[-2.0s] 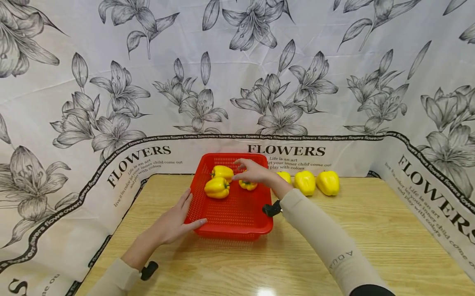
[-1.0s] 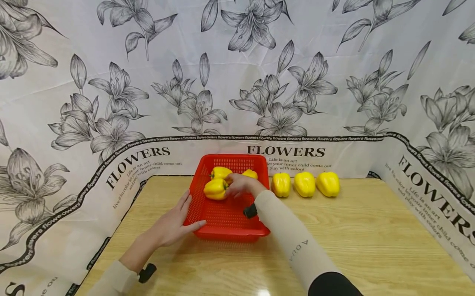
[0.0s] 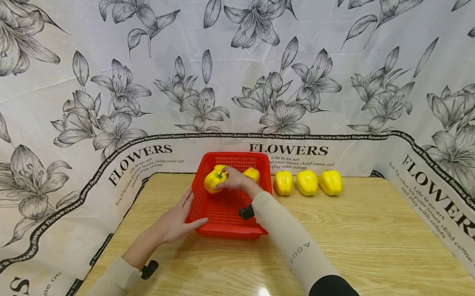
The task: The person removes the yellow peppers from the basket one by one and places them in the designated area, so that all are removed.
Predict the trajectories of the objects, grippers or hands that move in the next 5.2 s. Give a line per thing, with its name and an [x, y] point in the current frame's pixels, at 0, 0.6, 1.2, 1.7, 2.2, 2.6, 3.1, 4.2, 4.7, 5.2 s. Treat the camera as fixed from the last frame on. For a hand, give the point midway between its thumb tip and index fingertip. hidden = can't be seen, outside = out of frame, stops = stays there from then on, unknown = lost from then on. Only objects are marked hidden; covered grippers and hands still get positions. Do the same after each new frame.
yellow bell pepper: [215, 181] [224, 175] [239, 171] [257, 175] [274, 180] [283, 187] [289, 198] [291, 212] stops
right hand: [226, 179] [231, 170] [247, 162] [265, 166] [283, 169] [291, 177] [298, 188] [298, 200] [299, 199] [301, 197]

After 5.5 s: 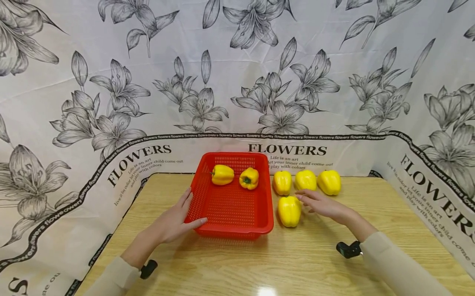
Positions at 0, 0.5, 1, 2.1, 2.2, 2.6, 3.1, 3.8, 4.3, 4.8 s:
yellow bell pepper: [249, 178] [249, 178] [249, 178] [249, 178] [249, 178] [249, 178] [248, 179] [246, 182] [243, 183] [239, 175]
right hand: [303, 195] [301, 190] [291, 185] [260, 177] [259, 178] [257, 175] [254, 175] [253, 178] [249, 180] [247, 173]

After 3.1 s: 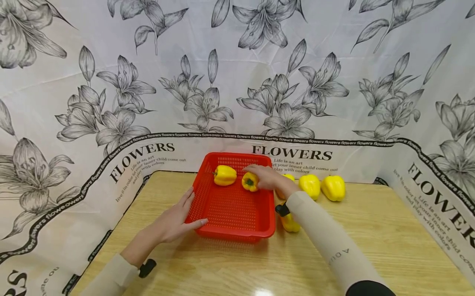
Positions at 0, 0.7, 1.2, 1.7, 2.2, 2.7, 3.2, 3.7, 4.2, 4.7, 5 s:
yellow bell pepper: [251, 181] [249, 184] [245, 185] [242, 177] [243, 169] [250, 161] [264, 163] [268, 178] [273, 181] [282, 185] [291, 188]
right hand: [257, 177] [256, 180] [252, 182] [250, 175] [252, 166] [261, 159] [272, 160] [277, 175] [282, 178] [291, 177] [302, 179]

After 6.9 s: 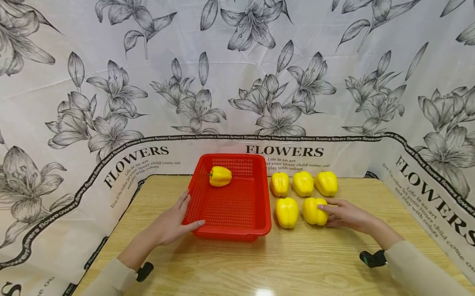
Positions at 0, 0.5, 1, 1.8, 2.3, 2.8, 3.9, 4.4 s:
right hand: [325, 204] [323, 204] [326, 202] [332, 198] [316, 186] [289, 176] [231, 174] [226, 171]

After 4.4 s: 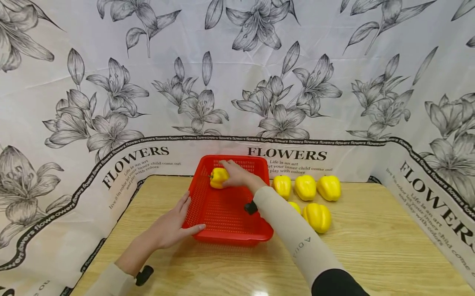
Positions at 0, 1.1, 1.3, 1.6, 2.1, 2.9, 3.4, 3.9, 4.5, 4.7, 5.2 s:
yellow bell pepper: [220, 178] [221, 183] [219, 181] [219, 175] [223, 171] [249, 178] [267, 186] [300, 187] [325, 192] [332, 193] [347, 204]
right hand: [228, 173] [224, 178] [224, 175] [225, 169] [230, 166] [259, 171] [278, 178] [309, 177] [334, 183] [342, 185] [357, 195]

